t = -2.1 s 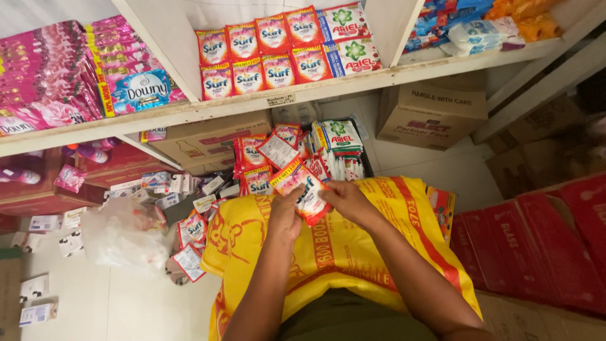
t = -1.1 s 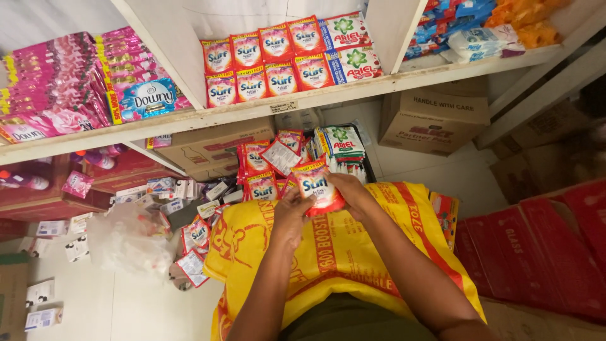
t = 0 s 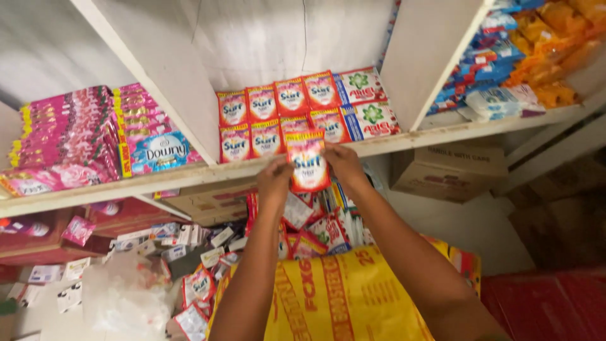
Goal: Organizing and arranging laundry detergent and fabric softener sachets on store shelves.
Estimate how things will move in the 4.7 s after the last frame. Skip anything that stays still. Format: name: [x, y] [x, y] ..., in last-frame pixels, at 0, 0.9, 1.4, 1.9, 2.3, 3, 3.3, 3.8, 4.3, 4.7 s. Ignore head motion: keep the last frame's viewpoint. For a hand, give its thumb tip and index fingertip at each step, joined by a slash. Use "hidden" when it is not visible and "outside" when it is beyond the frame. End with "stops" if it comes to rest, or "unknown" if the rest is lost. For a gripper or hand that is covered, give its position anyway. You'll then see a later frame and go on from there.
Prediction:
red Surf detergent sachet bundle: [308, 162] [297, 137] [293, 136] [294, 135] [292, 133] [293, 136] [294, 130] [293, 139] [300, 138] [304, 140]
left hand: [293, 164]/[292, 162] [289, 135]/[281, 133] [289, 140]/[288, 127] [302, 154]/[300, 144] [312, 160]/[307, 149] [312, 158]/[307, 147] [307, 165]/[305, 149] [249, 244]/[262, 235] [291, 162]/[291, 145] [296, 128]/[287, 113]
right hand: [322, 151]/[319, 151] [308, 126]/[309, 124] [297, 135]/[297, 119] [310, 134]/[302, 126] [287, 133]/[279, 121] [289, 130]/[280, 121] [312, 130]/[303, 119] [315, 145]/[315, 129] [293, 120]/[299, 102] [297, 116]/[302, 102]

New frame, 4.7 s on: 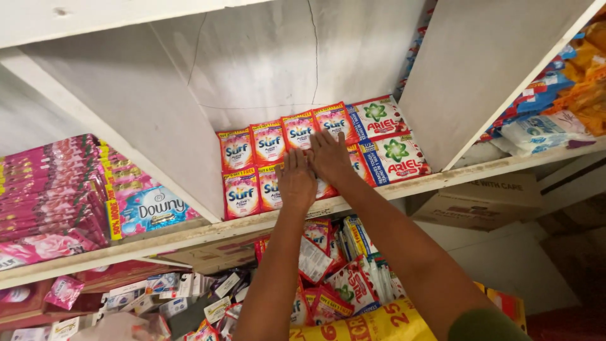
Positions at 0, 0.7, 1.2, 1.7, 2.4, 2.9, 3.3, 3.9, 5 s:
red Surf detergent sachet bundle: hidden hidden hidden [289, 307] [289, 298] [322, 317] outside outside outside
left hand: [309, 166]/[298, 149] [307, 169]/[301, 151] [288, 289]/[290, 284] [262, 281]/[262, 274] [284, 291]/[273, 290] [313, 305]/[291, 281] outside/[347, 334] outside outside
right hand: [309, 151]/[313, 136] [322, 170]/[322, 155] [334, 268]/[332, 265] [317, 310]/[308, 297] [340, 281]/[330, 268] [339, 292]/[330, 280] [374, 316]/[364, 313] outside [411, 317]/[400, 315]

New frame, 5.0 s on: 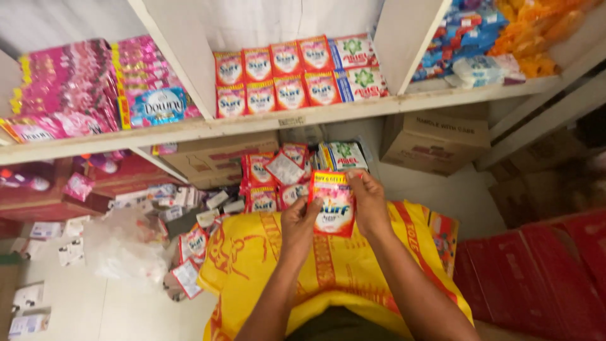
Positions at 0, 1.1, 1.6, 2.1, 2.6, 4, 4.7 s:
red Surf detergent sachet bundle: [332, 204] [258, 58] [255, 54] [250, 51] [252, 53] [257, 68] [257, 68]
left hand: [319, 200]/[325, 199] [248, 70]/[241, 54] [242, 62]/[241, 52] [238, 62]/[237, 51] [243, 69]/[243, 61] [285, 214]/[282, 212] [263, 201]/[260, 198]
right hand: [350, 175]/[342, 174] [272, 56]/[271, 50] [270, 47]/[269, 44] [257, 49]/[254, 36] [250, 59]/[246, 42] [297, 237]/[302, 238] [297, 239]/[298, 238]

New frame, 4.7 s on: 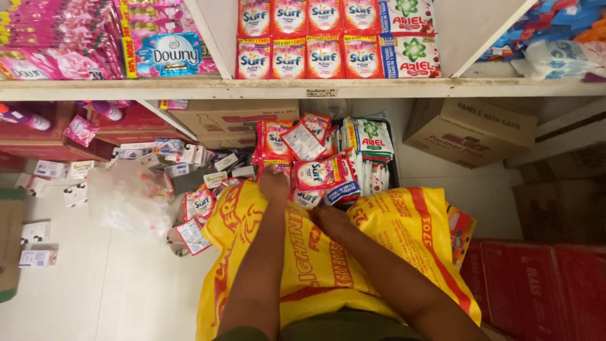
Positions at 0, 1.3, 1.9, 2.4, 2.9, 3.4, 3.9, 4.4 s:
red Surf detergent sachet bundle: [276, 139] [276, 138] [276, 136] [274, 140] [287, 139] [326, 191] [351, 198] [325, 175]
left hand: [277, 171]/[275, 167] [272, 156]/[264, 151] [274, 145]/[266, 148] [269, 153]/[264, 155] [272, 153]/[267, 153] [324, 197]/[325, 192] [348, 210]/[342, 198] [310, 183]/[306, 178]
right hand: [310, 218]/[312, 216] [310, 217]/[312, 215] [310, 213]/[312, 212] [311, 215]/[312, 212] [316, 187]/[310, 194] [332, 185]/[325, 184] [372, 189]/[361, 197] [382, 171]/[372, 168]

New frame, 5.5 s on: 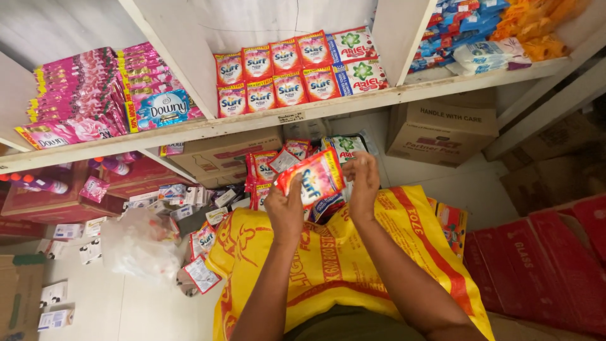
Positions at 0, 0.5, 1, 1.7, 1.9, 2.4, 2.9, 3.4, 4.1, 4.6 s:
red Surf detergent sachet bundle: [311, 179] [316, 176] [318, 194] [314, 197] [313, 191] [314, 194] [317, 192] [319, 194] [315, 193] [309, 187]
left hand: [301, 178]/[298, 198] [298, 179]/[297, 177] [310, 186]/[315, 186] [318, 205]/[316, 198] [319, 206]/[309, 189] [303, 189]/[307, 191] [300, 184]/[303, 181] [317, 199]/[318, 193] [308, 194]/[307, 190] [289, 176]/[296, 187]
right hand: [355, 159]/[348, 157] [317, 180]/[310, 174] [329, 172]/[319, 180] [322, 196]/[324, 196] [324, 191]/[323, 192] [323, 186]/[316, 184] [325, 176]/[319, 175] [325, 174]/[319, 176] [319, 185]/[313, 183] [318, 161]/[319, 169]

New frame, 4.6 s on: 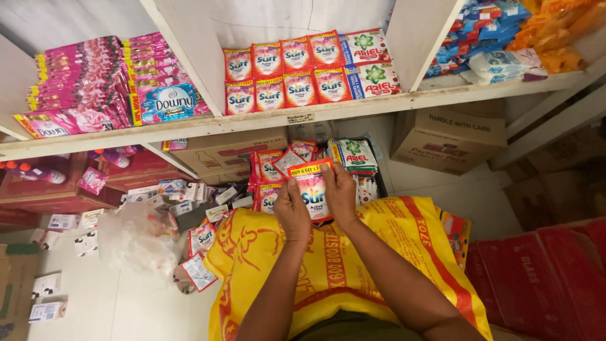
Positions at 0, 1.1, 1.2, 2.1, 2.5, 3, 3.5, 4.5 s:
red Surf detergent sachet bundle: [313, 192] [307, 178] [303, 172] [274, 89] [271, 86] [270, 93] stops
left hand: [294, 181]/[300, 192] [300, 170]/[298, 182] [291, 162]/[294, 169] [265, 93]/[257, 84] [259, 90]/[256, 88] [262, 97]/[255, 90] [256, 97]/[255, 91] [264, 103]/[262, 102]
right hand: [324, 167]/[324, 174] [317, 145]/[317, 156] [315, 145]/[316, 158] [287, 69]/[288, 70] [278, 67]/[284, 76] [275, 81]/[281, 72] [264, 95]/[261, 80] [274, 108]/[272, 106]

